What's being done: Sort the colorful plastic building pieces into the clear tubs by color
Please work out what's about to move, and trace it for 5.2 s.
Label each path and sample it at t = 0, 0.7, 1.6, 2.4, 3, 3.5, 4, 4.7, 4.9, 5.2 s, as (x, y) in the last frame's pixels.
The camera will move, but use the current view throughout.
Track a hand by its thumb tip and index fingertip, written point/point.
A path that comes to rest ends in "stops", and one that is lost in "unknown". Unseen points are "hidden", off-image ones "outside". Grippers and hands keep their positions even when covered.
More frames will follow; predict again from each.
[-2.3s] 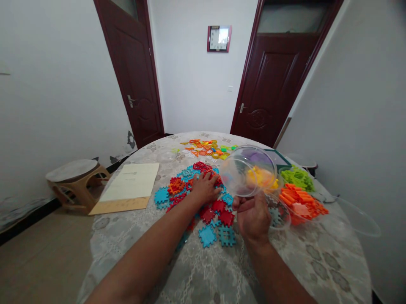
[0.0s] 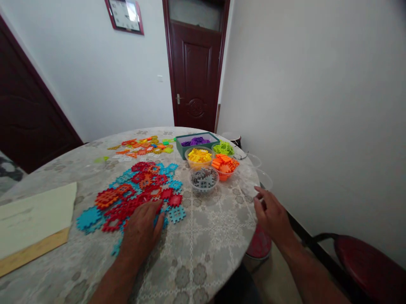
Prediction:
clear plastic tub: (204, 182) (203, 183) (129, 192) (196, 179) (235, 207) stops
gray building pieces: (204, 181) (200, 182) (120, 198) (127, 194) (144, 183) (146, 184) (144, 198) (142, 203) stops
red and blue building pieces: (134, 197) (134, 197) (134, 197) (143, 208) (142, 203) (135, 200) (131, 201) (134, 202) (135, 204) (141, 205)
left hand: (163, 213)/(164, 203) (150, 211)/(151, 203) (75, 216)/(87, 203) (136, 207)/(131, 199) (153, 188)/(140, 180) (162, 203)/(160, 194) (159, 227)/(162, 212) (152, 215)/(153, 205) (152, 213)/(152, 202) (152, 203)/(148, 193)
right hand: (256, 199)/(253, 188) (212, 192)/(212, 189) (148, 192)/(143, 197) (210, 185)/(209, 187) (247, 216)/(243, 206) (250, 187)/(246, 185) (236, 173)/(233, 173) (233, 172)/(236, 176) (235, 171)/(237, 176) unknown

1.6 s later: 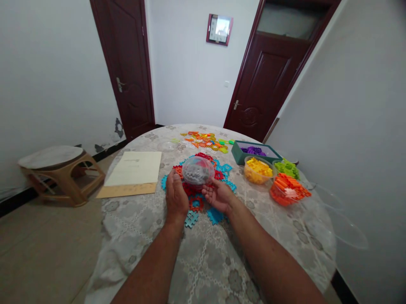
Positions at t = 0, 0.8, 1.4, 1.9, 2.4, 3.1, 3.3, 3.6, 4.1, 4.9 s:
clear plastic tub: (198, 172) (267, 187) (299, 239) (301, 241) stops
clear plastic tub: (286, 194) (286, 194) (286, 194) (286, 194) (285, 192) (284, 192) (285, 193) (287, 191) (290, 189) (285, 186)
gray building pieces: (197, 175) (204, 174) (214, 171) (220, 172) (220, 184) (220, 188) (219, 189) (216, 190) (215, 192) (213, 187)
orange building pieces: (289, 189) (289, 189) (289, 189) (289, 189) (287, 187) (285, 187) (286, 188) (288, 186) (291, 183) (286, 179)
red and blue building pieces: (202, 193) (207, 191) (205, 186) (202, 181) (201, 180) (203, 182) (202, 184) (204, 187) (203, 191) (201, 195)
left hand: (174, 175)/(176, 168) (201, 188)/(197, 178) (214, 177)/(205, 166) (220, 194)/(218, 185) (215, 214)/(219, 202) (213, 200)/(213, 192) (213, 199)/(212, 189) (212, 190)/(208, 180) (207, 178)/(202, 171) (250, 209)/(249, 204)
right hand: (211, 179)/(208, 182) (290, 201)/(281, 202) (322, 259)/(315, 244) (341, 228)/(330, 221) (305, 200)/(298, 199) (300, 197)/(301, 204) (303, 198)/(304, 204) unknown

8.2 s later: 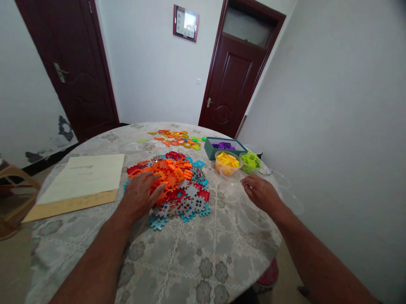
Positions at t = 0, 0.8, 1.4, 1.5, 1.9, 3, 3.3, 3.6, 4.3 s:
clear plastic tub: (238, 186) (244, 192) stops
orange building pieces: (165, 175) (165, 173) (168, 173) (167, 173) (169, 172) (166, 175) (165, 175) (167, 175) (163, 184)
red and blue building pieces: (174, 196) (174, 196) (174, 196) (174, 196) (173, 192) (171, 181) (172, 181) (173, 182) (166, 207)
left hand: (163, 185)/(161, 178) (165, 186)/(165, 175) (167, 188)/(166, 178) (171, 189)/(169, 179) (183, 181)/(179, 174) (186, 196)/(183, 183) (178, 196)/(175, 183) (176, 198)/(173, 185) (118, 202)/(118, 198)
right hand: (244, 184)/(241, 185) (257, 195)/(248, 192) (262, 194)/(253, 185) (255, 195)/(246, 185) (185, 215)/(182, 217) (187, 216)/(180, 214) (187, 216)/(180, 212) (191, 208)/(185, 205) (209, 193)/(205, 189)

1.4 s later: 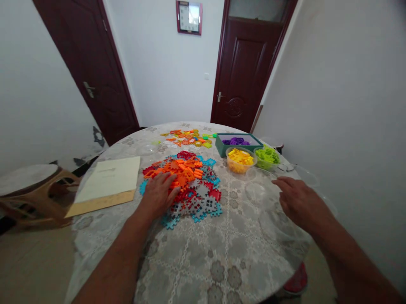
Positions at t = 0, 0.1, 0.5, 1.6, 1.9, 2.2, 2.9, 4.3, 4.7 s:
orange building pieces: (178, 172) (177, 173) (179, 171) (177, 174) (176, 174) (177, 175) (173, 184) (167, 177) (158, 186)
red and blue building pieces: (184, 193) (184, 193) (184, 191) (179, 182) (178, 183) (179, 184) (182, 204) (182, 201) (183, 210)
left hand: (177, 188)/(175, 177) (180, 189)/(179, 178) (192, 180)/(189, 173) (196, 195)/(194, 182) (188, 195)/(185, 182) (186, 198)/(183, 184) (133, 202)/(134, 198) (157, 203)/(155, 199) (151, 200)/(151, 190)
right hand: (279, 194)/(268, 183) (269, 196)/(258, 184) (194, 215)/(192, 217) (195, 217)/(187, 215) (195, 217)/(187, 214) (198, 209)/(192, 206) (218, 193)/(214, 189) (198, 174)/(198, 174) unknown

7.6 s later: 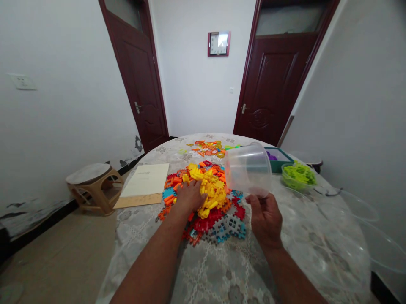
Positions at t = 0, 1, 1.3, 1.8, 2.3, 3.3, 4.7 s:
clear plastic tub: (249, 170) (247, 171) (246, 171) (227, 172) (261, 163) (259, 176) (259, 176)
yellow building pieces: (208, 187) (206, 186) (206, 186) (200, 185) (202, 186) (193, 167) (193, 167)
right hand: (251, 196)/(252, 193) (251, 196)/(254, 194) (250, 196)/(251, 193) (242, 199)/(237, 197) (266, 174)/(268, 176) unknown

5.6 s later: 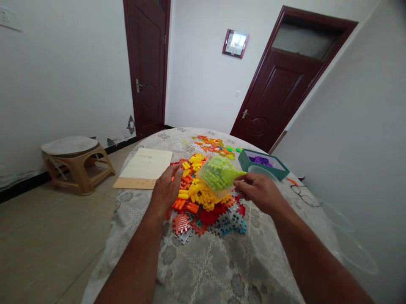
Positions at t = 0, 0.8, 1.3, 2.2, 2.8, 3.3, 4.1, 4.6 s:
clear plastic tub: (219, 177) (233, 150) (308, 167) (292, 188) (288, 184) stops
yellow building pieces: (202, 187) (202, 187) (202, 187) (202, 187) (202, 187) (207, 199) (213, 196) (215, 197)
lime green building pieces: (220, 174) (204, 185) (210, 182) (210, 184) (199, 180) stops
left hand: (181, 169)/(182, 166) (194, 180)/(190, 170) (200, 187)/(200, 177) (200, 187)/(197, 175) (192, 184)/(191, 174) (193, 190)/(193, 180) (195, 192)/(195, 180) (198, 195)/(198, 183)
right hand: (236, 183)/(235, 185) (247, 169)/(246, 170) (325, 175)/(323, 174) (298, 190)/(296, 189) (199, 199)/(193, 185) (211, 185)/(208, 175) (211, 170)/(215, 162) (213, 179)/(216, 172)

